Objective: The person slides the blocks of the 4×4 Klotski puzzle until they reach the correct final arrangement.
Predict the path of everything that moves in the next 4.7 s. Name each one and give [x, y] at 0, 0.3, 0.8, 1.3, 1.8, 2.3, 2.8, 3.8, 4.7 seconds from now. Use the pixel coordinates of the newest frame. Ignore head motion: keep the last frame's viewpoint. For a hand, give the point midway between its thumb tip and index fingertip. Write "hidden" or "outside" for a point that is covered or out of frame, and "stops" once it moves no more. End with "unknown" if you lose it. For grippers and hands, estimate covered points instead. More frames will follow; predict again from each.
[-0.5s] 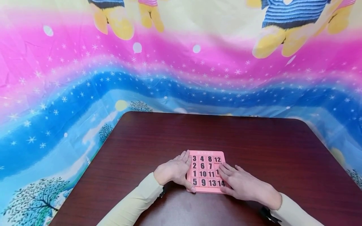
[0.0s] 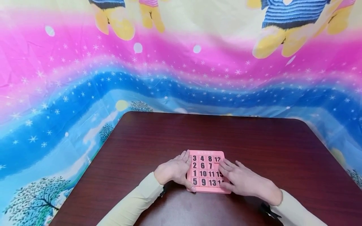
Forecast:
right hand: [221, 177] [221, 168] [219, 166] [219, 171] [218, 173] [210, 166] [208, 167] [211, 166] [205, 167]

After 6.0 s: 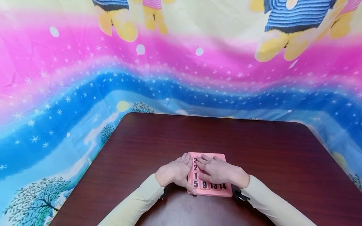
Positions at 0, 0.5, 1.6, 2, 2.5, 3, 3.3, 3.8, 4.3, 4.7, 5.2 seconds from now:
pink number 3 tile: [196, 160] [199, 160] [203, 161] stops
pink number 1 tile: [196, 176] [196, 176] [196, 176] [196, 176] [196, 176] [196, 176] [196, 172] [196, 168] stops
pink number 5 tile: [196, 184] [196, 184] [196, 184] [196, 184] [196, 184] [196, 184] [196, 184] [196, 184] [196, 184] [195, 184] [196, 176]
right hand: [199, 170] [202, 169] [200, 178] [199, 173] [199, 173] [200, 188] [199, 184] [200, 178] [202, 198] [201, 198] [201, 186]

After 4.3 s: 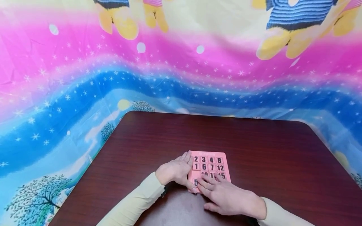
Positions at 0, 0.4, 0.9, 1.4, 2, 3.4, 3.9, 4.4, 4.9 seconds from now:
pink number 5 tile: [196, 183] [196, 182] [196, 175] stops
pink number 9 tile: [205, 184] [205, 184] [205, 184] [205, 184] [200, 183] [196, 183] stops
right hand: [202, 197] [201, 197] [201, 185] [211, 193] [205, 198] [213, 197] [213, 194] [225, 197] [221, 198]

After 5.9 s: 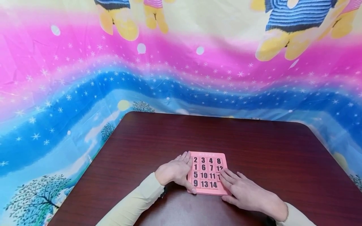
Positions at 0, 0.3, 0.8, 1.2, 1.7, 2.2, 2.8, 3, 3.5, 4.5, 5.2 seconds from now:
pink number 15 tile: [220, 177] [220, 182] [222, 185] stops
pink number 12 tile: [219, 169] [219, 169] [219, 169] [219, 169] [220, 173] [221, 176] stops
right hand: [222, 188] [223, 193] [223, 191] [221, 178] [220, 182] [221, 184] [220, 170] [220, 172] [221, 178] [214, 170] [219, 170]

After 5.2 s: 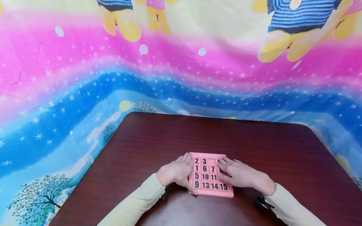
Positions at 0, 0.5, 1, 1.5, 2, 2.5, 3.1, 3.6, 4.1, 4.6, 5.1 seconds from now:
pink number 3 tile: [204, 161] [204, 161] [205, 161] [205, 161] [205, 161] [213, 162] hidden hidden hidden hidden [212, 162]
pink number 2 tile: [197, 161] [197, 161] [197, 161] [197, 161] [197, 161] [197, 161] [197, 161] [197, 160] [203, 160] stops
right hand: [220, 171] [220, 169] [205, 168] [207, 170] [208, 170] [215, 170] [205, 168] [199, 170] [204, 170] [207, 172] [201, 180]

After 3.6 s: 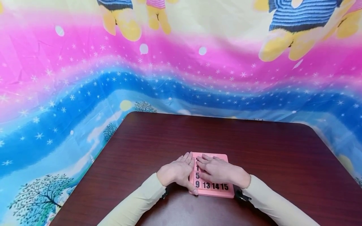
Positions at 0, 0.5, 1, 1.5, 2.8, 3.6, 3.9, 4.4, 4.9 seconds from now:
pink number 1 tile: [197, 168] [197, 168] [197, 168] [197, 167] [198, 161] stops
pink number 5 tile: [197, 176] [197, 176] [197, 176] [197, 176] [197, 176] [198, 174] [197, 173] [197, 168] [198, 168]
right hand: [199, 170] [205, 170] [208, 171] [201, 180] [202, 180] [202, 185] [201, 184] [200, 178] [203, 196]

